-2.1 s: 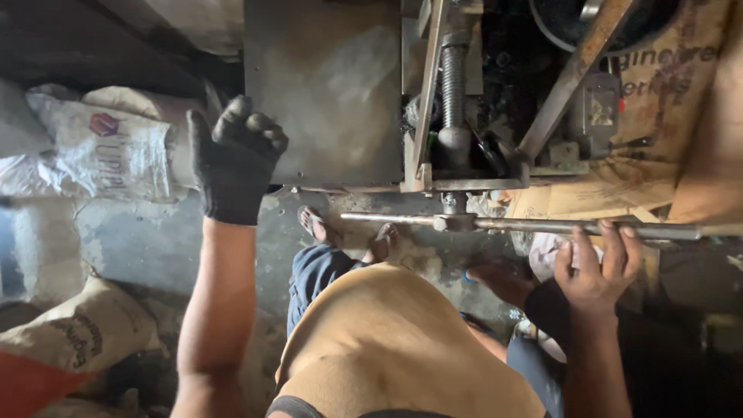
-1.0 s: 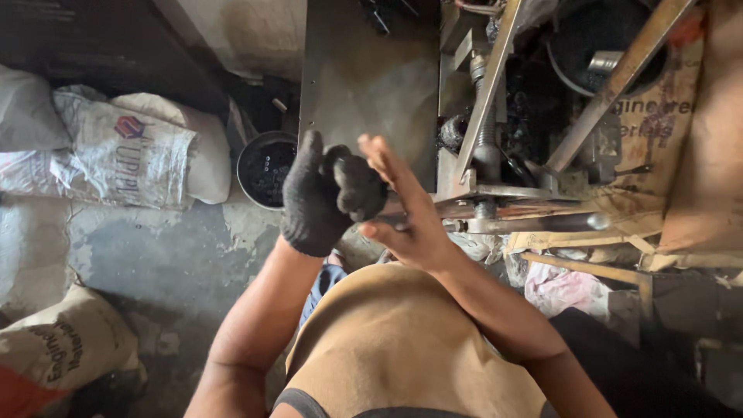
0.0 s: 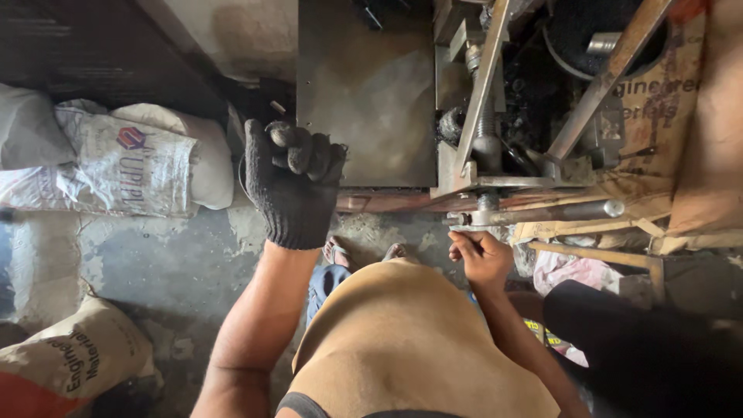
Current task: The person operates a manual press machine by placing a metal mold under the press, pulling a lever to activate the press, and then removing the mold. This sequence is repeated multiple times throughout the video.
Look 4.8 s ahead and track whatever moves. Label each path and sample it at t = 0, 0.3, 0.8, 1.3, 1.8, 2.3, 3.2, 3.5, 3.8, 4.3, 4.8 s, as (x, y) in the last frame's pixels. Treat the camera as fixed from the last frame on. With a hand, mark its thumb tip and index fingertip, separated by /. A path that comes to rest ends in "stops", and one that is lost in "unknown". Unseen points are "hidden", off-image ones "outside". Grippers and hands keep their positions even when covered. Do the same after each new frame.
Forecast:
long steel screw handle bar: (511, 216) (511, 216) (511, 216) (511, 216) (511, 216) (510, 227) (525, 230) (508, 228) (473, 228) (478, 219) (469, 224)
small black-knobbed control lever: (636, 153) (636, 153) (636, 153) (636, 153) (636, 153) (636, 153) (636, 153) (636, 153) (636, 153) (636, 153) (628, 130)
left hand: (253, 124)/(285, 147) (313, 136)/(342, 159) (367, 135)/(389, 157) (304, 131)/(313, 141) (356, 164)/(354, 155) (349, 169)/(350, 161) (417, 248)/(415, 238) (391, 242)/(380, 240) (368, 241)/(351, 236) (412, 223)/(401, 225) (413, 230)/(401, 231)
right hand: (452, 229)/(453, 230) (431, 202)/(426, 185) (408, 206)/(401, 203) (503, 303)/(505, 300) (511, 263)/(507, 247) (507, 243)/(524, 232) (701, 196)/(716, 191) (659, 209)/(658, 209) (613, 214)/(600, 209) (619, 202)/(607, 201) (627, 126)/(635, 116)

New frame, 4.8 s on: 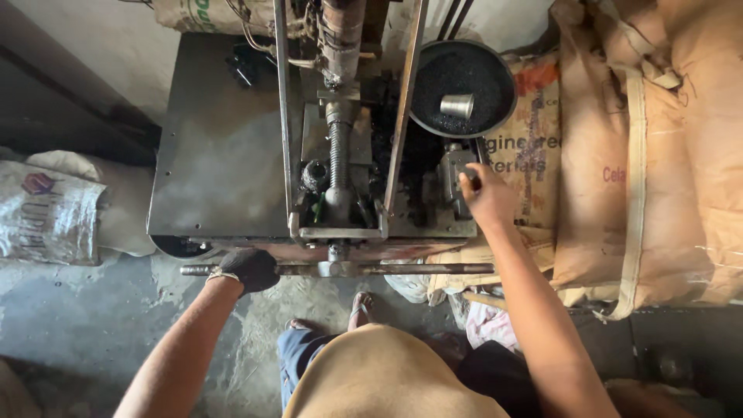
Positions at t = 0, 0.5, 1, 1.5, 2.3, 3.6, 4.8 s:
long steel screw handle bar: (337, 269) (336, 276) (337, 275) (337, 273) (336, 272) (341, 264) (354, 265)
small black-knobbed control lever: (474, 180) (468, 169) (469, 161) (468, 158) (467, 156) (478, 165) (462, 159)
left hand: (273, 275)/(266, 275) (276, 281)/(265, 278) (277, 280)/(265, 278) (279, 273)/(263, 277) (276, 274)/(261, 277) (279, 267)/(270, 267) (243, 267)/(237, 265)
right hand: (466, 177)/(473, 167) (461, 159)/(464, 158) (461, 154)/(465, 155) (461, 152)/(469, 163) (463, 151)/(471, 165) (479, 150)/(476, 154) (467, 156)/(468, 147)

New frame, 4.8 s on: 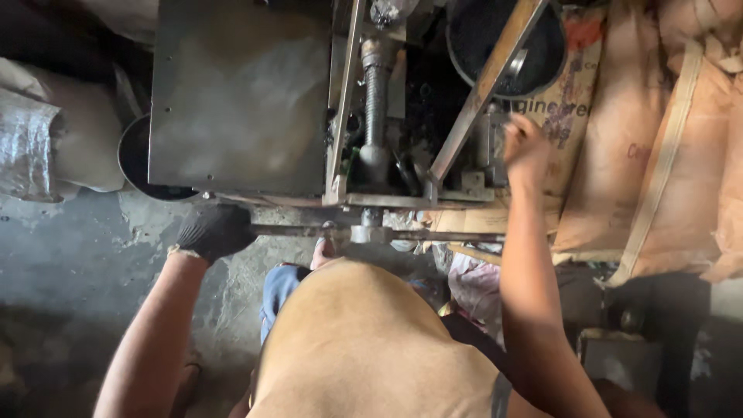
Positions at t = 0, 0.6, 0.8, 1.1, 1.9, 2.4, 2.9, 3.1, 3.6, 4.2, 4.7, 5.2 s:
long steel screw handle bar: (369, 233) (373, 246) (374, 241) (378, 233) (421, 251) (330, 246) (406, 248) (407, 251) (396, 245) stops
two-part metal mold block: (380, 33) (380, 33) (380, 33) (380, 33) (380, 33) (380, 33) (380, 33) (380, 33) (380, 33) (363, 40) (263, 71) (245, 111)
small black-knobbed control lever: (511, 134) (523, 179) stops
left hand: (250, 231)/(240, 228) (252, 231)/(243, 226) (248, 231)/(240, 225) (253, 226)/(241, 222) (287, 236)/(281, 237) (250, 180)/(255, 166) (243, 178)/(251, 171) (245, 178)/(253, 171) (297, 121)/(300, 107) (367, 39)/(344, 17) (259, 92)/(246, 49) (261, 144)/(231, 82)
right hand: (510, 128)/(511, 117) (452, 25)/(457, 20) (557, 41)/(561, 31) (600, 69)/(605, 66) (634, 251)/(594, 255) (267, 233)/(277, 231) (454, 221)/(450, 222) (582, 244)/(570, 245) (487, 129)/(497, 120) (408, 59)/(402, 64) (383, 140)/(392, 124) (385, 158)/(390, 156)

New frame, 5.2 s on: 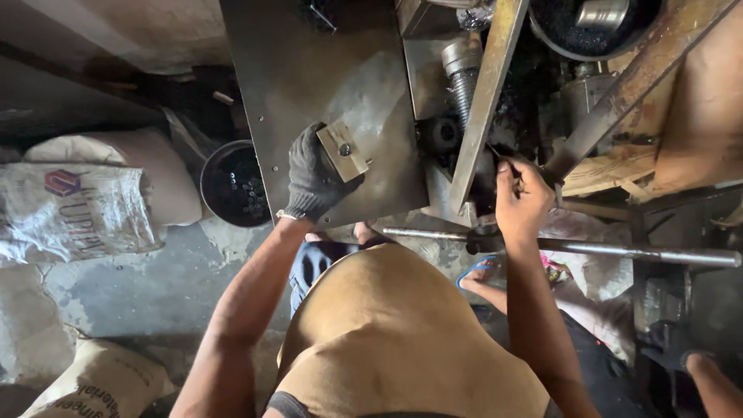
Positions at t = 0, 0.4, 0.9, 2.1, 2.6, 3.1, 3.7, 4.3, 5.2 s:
two-part metal mold block: (342, 151) (379, 135) (375, 156) (335, 175) (342, 173) (343, 173) (334, 182) (347, 172) (392, 104)
black molded plastic piece: hidden hidden hidden (354, 158) (382, 132) (311, 20) stops
left hand: (361, 176)/(320, 126) (389, 163)/(359, 97) (379, 181)/(385, 118) (320, 219)/(303, 152) (333, 218)/(292, 151) (334, 219)/(313, 167) (327, 218)/(298, 157) (350, 207)/(326, 162) (400, 125)/(373, 105)
right hand: (504, 165)/(507, 160) (504, 162)/(507, 160) (505, 164)/(510, 159) (340, 181)/(339, 179) (412, 144)/(407, 141) (375, 146)/(365, 112) (375, 203)/(340, 156) (380, 90)/(391, 79) (499, 181)/(512, 163)

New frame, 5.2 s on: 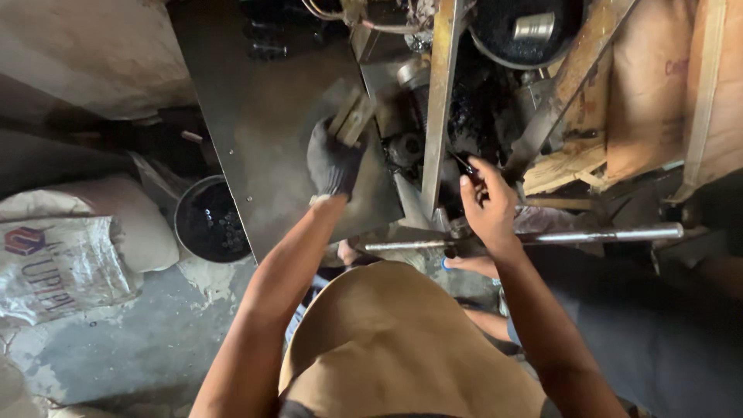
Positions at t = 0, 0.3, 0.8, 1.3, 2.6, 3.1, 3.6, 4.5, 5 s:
long steel screw handle bar: (493, 242) (493, 242) (493, 242) (493, 242) (421, 248) (487, 231) (464, 236) (433, 216) (416, 218)
two-part metal mold block: (353, 116) (372, 79) (381, 67) (390, 62) (393, 34) stops
small black-knobbed control lever: (580, 135) (580, 135) (580, 135) (580, 135) (580, 135) (580, 135) (580, 135) (580, 135) (595, 100)
black-handled pointed tool: (470, 172) (466, 176) (463, 182) (462, 188) (472, 165) stops
left hand: (363, 135)/(334, 119) (375, 101)/(347, 75) (383, 77)/(371, 62) (391, 73)/(384, 75) (305, 215)/(304, 199) (387, 267)/(390, 240) (362, 267)/(348, 265) (373, 250)/(361, 249) (365, 253)/(360, 251)
right hand: (461, 176)/(470, 158) (461, 178)/(468, 166) (459, 181)/(463, 173) (463, 185)/(465, 177) (433, 263)/(414, 240) (650, 193)/(658, 191) (603, 178)/(601, 171) (555, 155)/(544, 149) (566, 99)/(572, 81)

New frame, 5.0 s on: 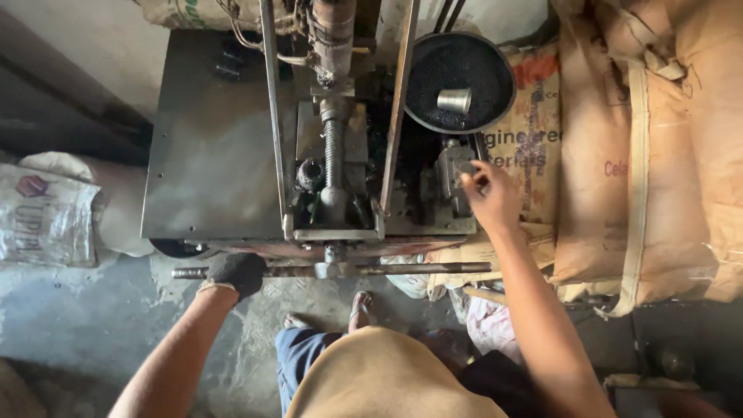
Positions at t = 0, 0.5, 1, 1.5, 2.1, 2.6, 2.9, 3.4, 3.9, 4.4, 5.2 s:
long steel screw handle bar: (334, 269) (333, 275) (335, 274) (336, 275) (335, 275) (335, 277) (337, 272) (337, 273) (336, 267) (337, 268) (352, 271)
small black-knobbed control lever: (479, 180) (467, 161) (466, 158) (468, 158) (466, 158) (467, 159) (468, 155) (467, 145) (481, 204) (483, 214) (494, 200)
left hand: (254, 273)/(256, 273) (251, 282)/(252, 281) (262, 282)/(254, 283) (263, 280)/(254, 280) (264, 279)/(252, 281) (261, 284)/(251, 284) (265, 280)/(254, 280) (267, 275)/(259, 278) (261, 276)/(256, 276) (261, 276)/(255, 273) (234, 272)/(224, 271)
right hand: (467, 179)/(476, 165) (462, 153)/(464, 147) (462, 151)/(462, 148) (462, 150)/(463, 147) (462, 150)/(464, 147) (464, 151)/(465, 147) (468, 147)/(465, 145) (480, 140)/(475, 136) (481, 194)/(484, 194) (495, 206)/(494, 201) (415, 120)/(415, 113)

